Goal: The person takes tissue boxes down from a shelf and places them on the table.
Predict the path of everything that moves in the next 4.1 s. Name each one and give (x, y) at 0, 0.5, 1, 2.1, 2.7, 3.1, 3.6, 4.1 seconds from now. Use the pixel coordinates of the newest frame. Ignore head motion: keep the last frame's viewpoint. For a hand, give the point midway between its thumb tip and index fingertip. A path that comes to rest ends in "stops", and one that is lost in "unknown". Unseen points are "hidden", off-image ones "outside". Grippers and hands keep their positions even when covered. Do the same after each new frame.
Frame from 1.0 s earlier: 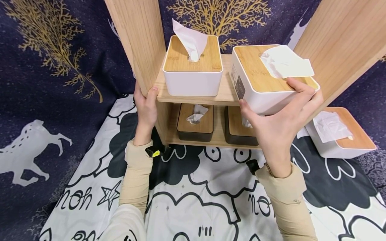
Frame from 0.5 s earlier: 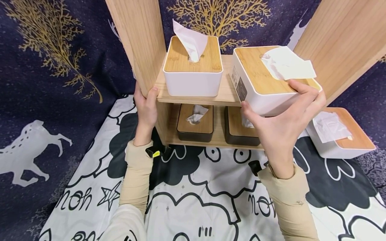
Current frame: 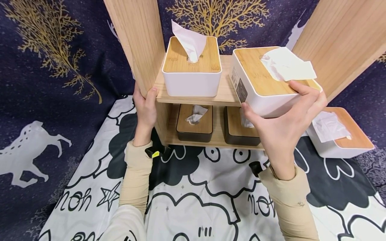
long white tissue box with bamboo lid: (274, 80) (276, 82) (278, 83) (283, 86) (284, 88) (285, 89) stops
right hand: (267, 93) (269, 94) (272, 95) (279, 99) (281, 102) (284, 104) (285, 105) (288, 107)

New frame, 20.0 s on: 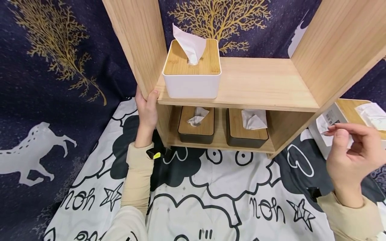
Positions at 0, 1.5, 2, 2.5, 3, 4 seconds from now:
right hand: (340, 123) (269, 109) (257, 103) (237, 95) (218, 89) (204, 75)

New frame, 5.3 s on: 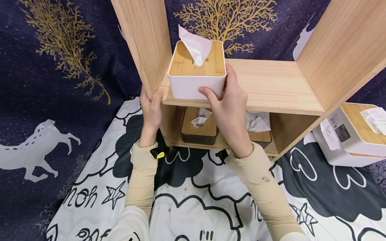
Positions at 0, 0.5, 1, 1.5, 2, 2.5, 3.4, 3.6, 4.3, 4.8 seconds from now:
square white tissue box with bamboo lid: (197, 70) (197, 70) (197, 70) (197, 70) (197, 70) (199, 70) (201, 71) (201, 71) (204, 73) (206, 74)
right hand: (210, 74) (201, 75) (192, 78) (189, 77) (188, 76) (190, 76) (198, 77) (194, 78) (194, 81) (195, 82)

